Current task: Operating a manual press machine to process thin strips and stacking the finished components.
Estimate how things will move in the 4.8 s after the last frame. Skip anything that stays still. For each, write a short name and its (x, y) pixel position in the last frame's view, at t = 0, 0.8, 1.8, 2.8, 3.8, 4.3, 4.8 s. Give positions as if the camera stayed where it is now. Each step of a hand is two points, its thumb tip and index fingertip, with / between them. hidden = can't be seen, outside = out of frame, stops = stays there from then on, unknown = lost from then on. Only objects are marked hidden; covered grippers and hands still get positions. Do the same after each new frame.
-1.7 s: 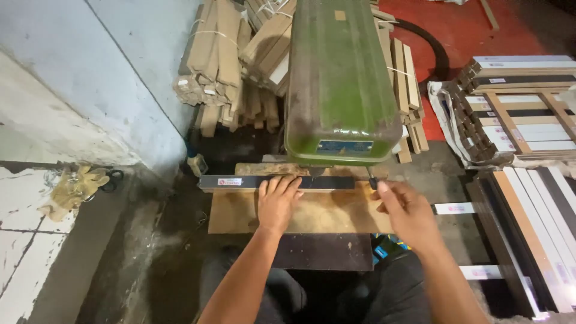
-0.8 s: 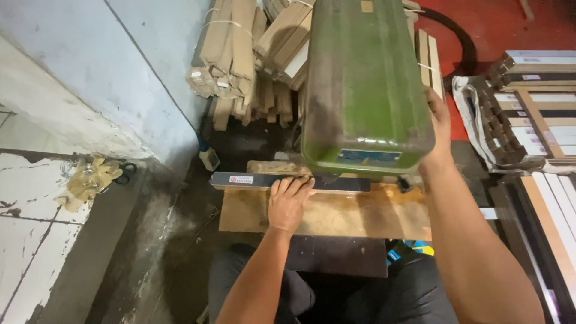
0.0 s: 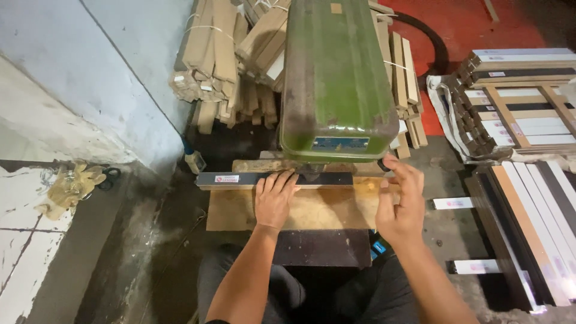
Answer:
pair of black-faced wooden strips: (275, 180) (276, 180) (276, 181) (244, 181) stops
press feed handle with black knobs: (384, 164) (406, 136) (373, 179) (371, 178) (371, 178) (376, 172) (385, 168)
left hand: (300, 186)/(297, 175) (290, 188)/(297, 178) (299, 193)/(298, 177) (170, 188)/(161, 185) (305, 200)/(303, 182) stops
right hand: (389, 184)/(384, 164) (406, 133)/(405, 121) (389, 190)/(376, 182) (322, 184)/(319, 187) (370, 190)/(359, 202) (359, 165)/(357, 167) (382, 89)/(376, 90)

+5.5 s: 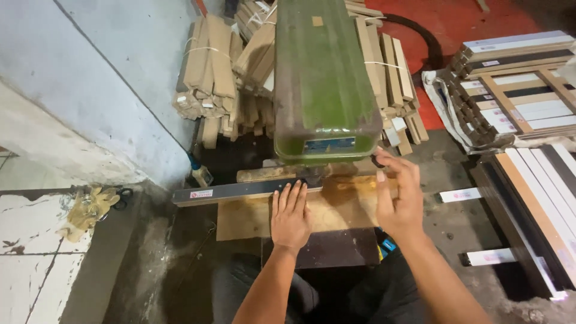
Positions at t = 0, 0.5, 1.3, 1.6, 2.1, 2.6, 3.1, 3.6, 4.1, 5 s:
pair of black-faced wooden strips: (248, 190) (249, 191) (250, 190) (250, 189) (250, 190) (250, 190) (310, 203) (359, 186) (358, 179) (358, 178)
press feed handle with black knobs: (378, 160) (381, 154) (381, 157) (375, 162) (371, 174) (371, 174) (371, 174) (371, 174) (371, 174) (389, 167)
left hand: (306, 205)/(305, 185) (306, 206)/(306, 185) (306, 206)/(306, 185) (306, 208)/(307, 186) (303, 202)/(300, 181) (193, 191)/(173, 197) (254, 214)/(227, 197) (299, 198)/(291, 183) (303, 193)/(297, 179) (299, 199)/(297, 182)
right hand: (382, 172)/(378, 161) (381, 163)/(380, 155) (378, 108)/(379, 95) (375, 167)/(374, 153) (346, 185)/(348, 184) (318, 187)/(321, 188) (389, 196)/(391, 196) (429, 184)/(438, 184) (424, 176)/(437, 171) (367, 176)/(367, 175)

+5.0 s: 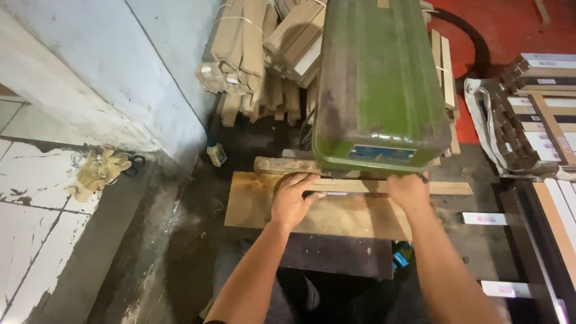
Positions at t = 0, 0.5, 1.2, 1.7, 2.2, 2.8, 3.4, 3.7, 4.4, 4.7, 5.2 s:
pair of black-faced wooden strips: (385, 186) (386, 186) (388, 184) (388, 184) (390, 183) (389, 185) (328, 194) (284, 180) stops
press feed handle with black knobs: (418, 177) (406, 187) (404, 188) (402, 187) (419, 181) (403, 188) (403, 188) (403, 188) (403, 188) (403, 188) (395, 186)
left hand: (317, 196)/(318, 178) (318, 196)/(317, 177) (316, 188)/(315, 174) (313, 185)/(317, 174) (313, 186)/(318, 175) (316, 186)/(316, 176) (254, 191)/(251, 172) (214, 179)/(213, 160) (325, 196)/(319, 178) stops
right hand: (392, 183)/(392, 182) (423, 196)/(402, 197) (391, 199)/(390, 187) (407, 187)/(397, 193) (395, 171)/(397, 167) (468, 208)/(474, 180) (396, 219)/(399, 203) (351, 202)/(360, 183) (347, 200)/(363, 188) (350, 198)/(367, 178) (397, 186)/(392, 188)

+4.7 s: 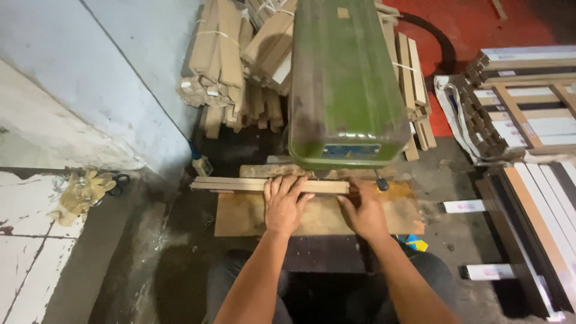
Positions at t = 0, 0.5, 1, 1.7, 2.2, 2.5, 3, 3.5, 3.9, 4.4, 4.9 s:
pair of black-faced wooden strips: (270, 185) (269, 186) (270, 185) (269, 184) (270, 183) (267, 183) (269, 184) (269, 200) (354, 256) outside hidden
press feed handle with black knobs: (382, 183) (374, 181) (394, 173) (381, 184) (396, 172) (394, 170) (384, 179) stops
left hand: (312, 196)/(304, 179) (311, 196)/(305, 179) (310, 195)/(305, 180) (313, 189)/(311, 173) (311, 187)/(309, 174) (310, 187)/(309, 175) (292, 194)/(295, 171) (276, 206)/(276, 203) (364, 274)/(373, 256) outside outside
right hand: (334, 197)/(348, 177) (376, 181)/(373, 185) (364, 168)/(368, 173) (383, 183)/(377, 195) (368, 170)/(373, 165) (374, 175)/(377, 179) (423, 272)/(414, 263) outside outside outside outside

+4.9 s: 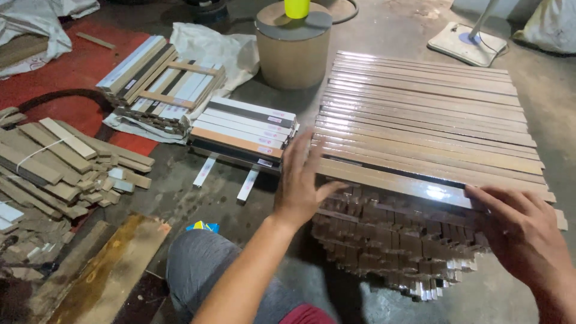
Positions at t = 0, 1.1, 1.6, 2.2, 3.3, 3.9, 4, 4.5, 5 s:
pair of black-faced wooden strips: (428, 189) (428, 183) (428, 182) (413, 178) hidden hidden hidden hidden hidden
pair of black-faced wooden strips: (234, 154) (234, 154) (234, 154) (234, 154) (239, 158) (233, 157) (230, 159) (197, 205) (184, 243)
left hand: (348, 183)/(326, 136) (344, 176)/(316, 135) (345, 176)/(318, 134) (341, 184)/(302, 132) (223, 203)/(227, 200) (224, 207)/(224, 202) (224, 207)/(222, 203) (220, 212)/(222, 214) (195, 284)/(198, 281)
right hand: (477, 215)/(468, 190) (485, 211)/(524, 180) (484, 209)/(523, 177) (411, 226)/(436, 195) (276, 167)/(283, 174) (271, 168)/(270, 168) (267, 172)/(266, 173) (254, 251)/(253, 248) (252, 199)/(250, 185)

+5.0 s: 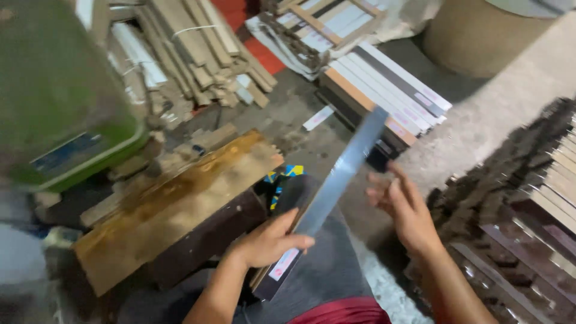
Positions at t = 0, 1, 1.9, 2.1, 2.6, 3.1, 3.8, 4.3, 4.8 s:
pair of black-faced wooden strips: (324, 200) (193, 194) (181, 181) (180, 182) (181, 182) (177, 180) stops
press feed handle with black knobs: (191, 147) (191, 147) (191, 147) (191, 147) (191, 147) (191, 147) (205, 144) (191, 146) (171, 128)
left hand: (311, 240)/(310, 237) (109, 243)/(107, 257) (110, 231)/(96, 234) (109, 232)/(96, 235) (113, 232)/(101, 236) (161, 205)/(145, 196) (168, 193)/(162, 188) stops
right hand: (393, 187)/(390, 167) (247, 150)/(260, 145) (248, 140)/(250, 137) (250, 140)/(251, 136) (250, 141)/(249, 136) (234, 137)/(236, 136) (179, 117)/(180, 124) (153, 68)/(145, 59) (192, 135)/(182, 120)

